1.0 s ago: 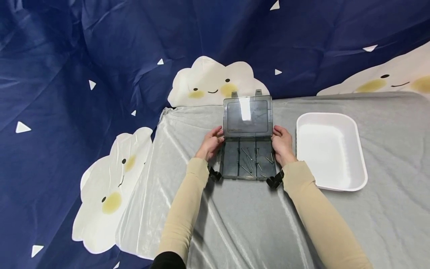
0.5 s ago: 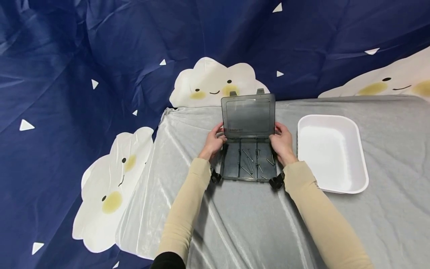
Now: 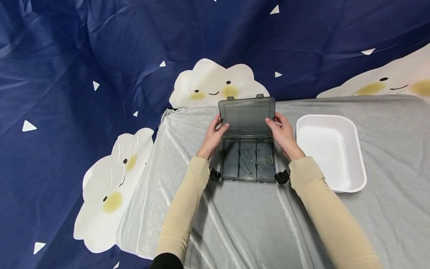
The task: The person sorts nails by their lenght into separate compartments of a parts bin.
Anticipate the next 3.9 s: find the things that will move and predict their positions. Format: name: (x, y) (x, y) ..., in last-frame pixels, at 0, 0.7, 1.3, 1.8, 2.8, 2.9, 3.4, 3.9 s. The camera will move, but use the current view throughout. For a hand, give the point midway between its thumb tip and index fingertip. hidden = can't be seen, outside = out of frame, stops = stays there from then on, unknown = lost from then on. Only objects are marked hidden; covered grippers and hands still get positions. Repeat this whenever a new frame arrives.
translucent gray hinged parts bin lid: (247, 117) (247, 125) (247, 138) (247, 144) (247, 156) stops
left hand: (229, 118) (221, 123) (223, 140) (225, 151) (235, 172) stops
right hand: (276, 115) (281, 119) (280, 139) (277, 151) (273, 174) (273, 174) (265, 175) (265, 176)

